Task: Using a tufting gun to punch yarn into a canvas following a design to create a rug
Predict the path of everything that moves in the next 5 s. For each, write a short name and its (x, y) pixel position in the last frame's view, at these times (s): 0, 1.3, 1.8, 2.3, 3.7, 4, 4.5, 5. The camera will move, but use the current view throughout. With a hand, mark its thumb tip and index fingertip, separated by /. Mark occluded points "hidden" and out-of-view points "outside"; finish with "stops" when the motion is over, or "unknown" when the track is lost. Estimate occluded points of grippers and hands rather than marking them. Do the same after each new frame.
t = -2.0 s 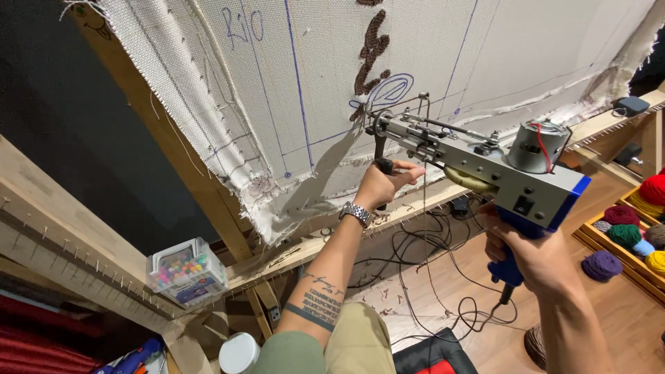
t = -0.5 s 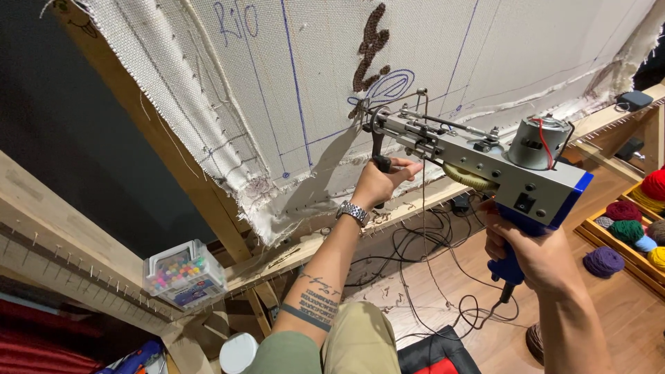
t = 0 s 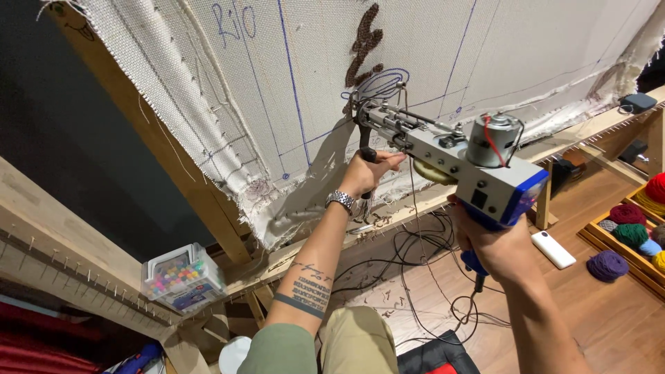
silver and blue tufting gun: (462, 166) (471, 159) (533, 174) (550, 175) (374, 204) (383, 219) (395, 231) (394, 239)
left hand: (400, 159)/(399, 156) (405, 151)/(401, 143) (438, 169)/(445, 167) (448, 166)/(450, 165) (310, 218)/(313, 230) (314, 226)/(318, 241) (323, 226)/(323, 247) (324, 236)/(325, 257)
right hand: (452, 201)/(449, 225) (466, 201)/(468, 204) (534, 228)/(519, 210) (549, 232)/(540, 215) (374, 128)/(373, 111) (363, 127)/(363, 106) (364, 133)/(365, 103) (369, 138)/(366, 105)

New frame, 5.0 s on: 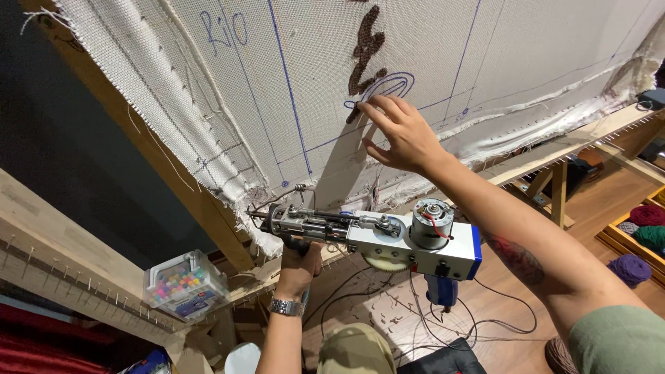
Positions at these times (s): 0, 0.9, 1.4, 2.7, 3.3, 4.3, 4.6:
silver and blue tufting gun: (393, 243) (390, 245) (383, 246) (426, 202) (473, 196) (526, 190) (516, 181)
left hand: (321, 241)/(321, 262) (319, 248)/(325, 258) (316, 249)/(322, 264) (349, 228)/(357, 227) (376, 236)/(379, 226) (421, 188)/(427, 189) (417, 175)/(421, 177)
right hand: (365, 140)/(359, 105) (366, 138)/(363, 101) (371, 140)/(363, 103) (478, 211)/(447, 219) (491, 237)/(489, 237) (527, 244)/(526, 238) (518, 235)/(521, 232)

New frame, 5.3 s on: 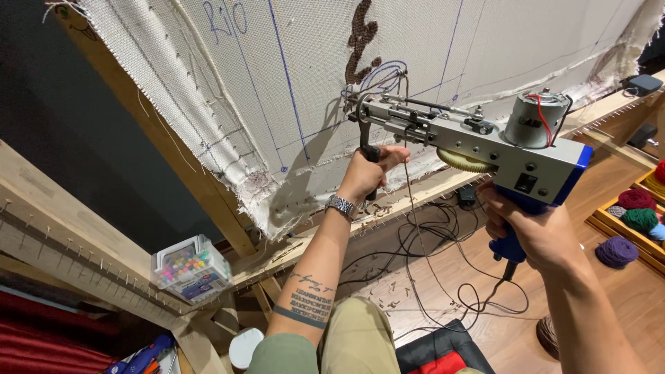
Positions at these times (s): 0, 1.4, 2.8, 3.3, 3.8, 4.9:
silver and blue tufting gun: (488, 153) (430, 141) (515, 156) (515, 159) (521, 157) (481, 147)
left hand: (400, 156)/(407, 154) (376, 130)/(373, 131) (430, 160)/(437, 159) (370, 129)/(386, 123) (362, 123)/(367, 123) (410, 151)/(410, 146)
right hand: (492, 199)/(486, 186) (421, 176)/(424, 197) (514, 203)/(507, 187) (512, 207)/(508, 185) (517, 202)/(510, 182) (487, 194)/(476, 174)

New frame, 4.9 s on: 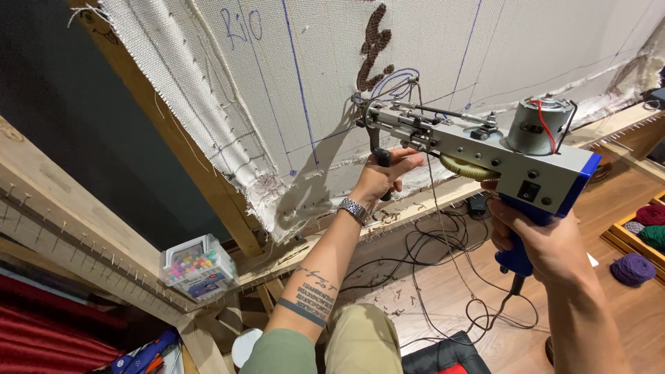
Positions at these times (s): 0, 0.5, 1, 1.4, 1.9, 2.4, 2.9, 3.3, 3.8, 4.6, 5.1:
silver and blue tufting gun: (492, 158) (484, 155) (457, 148) (444, 144) (438, 138) (478, 148) (509, 158) (536, 161) (537, 165) (524, 170) (522, 169)
left hand: (419, 160)/(419, 154) (414, 155)/(414, 151) (399, 143)/(402, 143) (396, 137)/(389, 136) (392, 131)/(383, 132) (392, 141)/(412, 139) (426, 155)/(439, 158) (438, 151)/(452, 150) (361, 104)/(351, 101) (367, 132)/(361, 129) (367, 132)/(362, 127)
right hand: (496, 207)/(486, 186) (485, 203)/(474, 182) (449, 190)/(446, 174) (436, 184)/(438, 202) (432, 173)/(441, 199) (478, 197)/(466, 177) (509, 211)/(496, 194) (531, 214)/(513, 194) (533, 217)/(528, 201) (527, 221)/(523, 208) (524, 217)/(524, 209)

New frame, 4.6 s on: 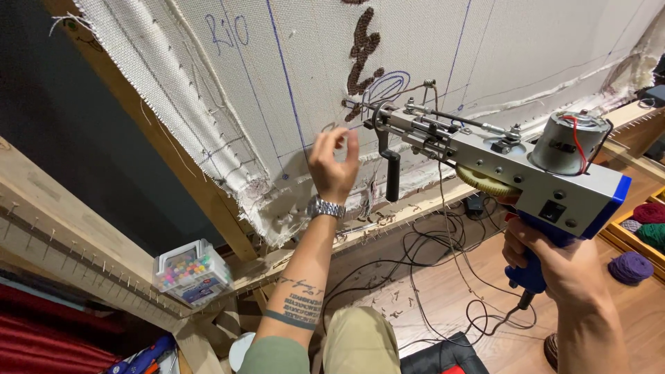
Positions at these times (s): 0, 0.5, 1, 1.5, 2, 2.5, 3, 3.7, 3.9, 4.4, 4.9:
silver and blue tufting gun: (511, 175) (509, 174) (505, 175) (514, 176) (517, 178) (507, 175) (505, 177) (510, 175) (509, 174) (507, 175) (490, 164)
left hand: (356, 136)/(350, 134) (356, 136)/(351, 132) (344, 116)/(336, 112) (346, 110)/(335, 105) (340, 105)/(335, 106) (406, 178)/(407, 157) (416, 183)/(422, 180) (420, 189)/(425, 177) (418, 185)/(426, 185) (422, 188)/(426, 191) (412, 175)/(417, 170)
right hand: (515, 227)/(511, 213) (511, 223)/(513, 214) (508, 225)/(507, 217) (518, 226)/(514, 219) (523, 230)/(515, 216) (511, 227)/(517, 220) (509, 231)/(514, 223) (513, 232)/(520, 224) (513, 231)/(518, 228) (511, 231)/(520, 221) (487, 218)/(490, 212)

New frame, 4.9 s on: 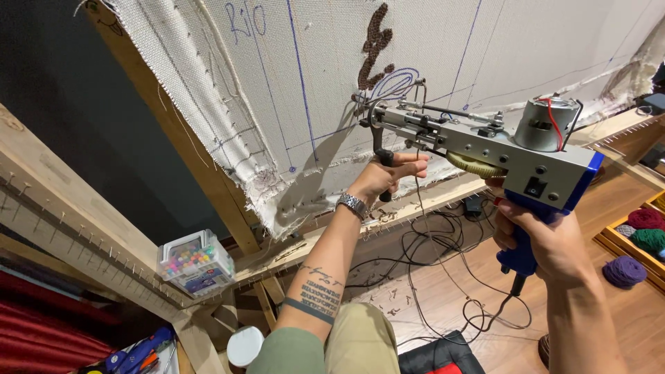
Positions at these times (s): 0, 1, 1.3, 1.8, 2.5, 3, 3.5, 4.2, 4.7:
silver and blue tufting gun: (501, 156) (484, 147) (454, 148) (445, 143) (455, 134) (507, 150) (532, 145) (501, 152) (499, 151)
left hand: (422, 167)/(426, 163) (414, 157)/(419, 150) (404, 144)/(406, 145) (394, 138)/(391, 136) (398, 129)/(401, 130) (416, 144)/(429, 147) (431, 139)/(441, 141) (418, 157)/(427, 157) (418, 157)/(420, 166)
right hand: (498, 207)/(501, 201) (483, 192)/(475, 174) (453, 189)/(466, 200) (436, 183)/(433, 183) (449, 177)/(441, 169) (504, 203)/(498, 193) (524, 198)/(504, 179) (500, 201)/(487, 188) (494, 199)/(482, 186)

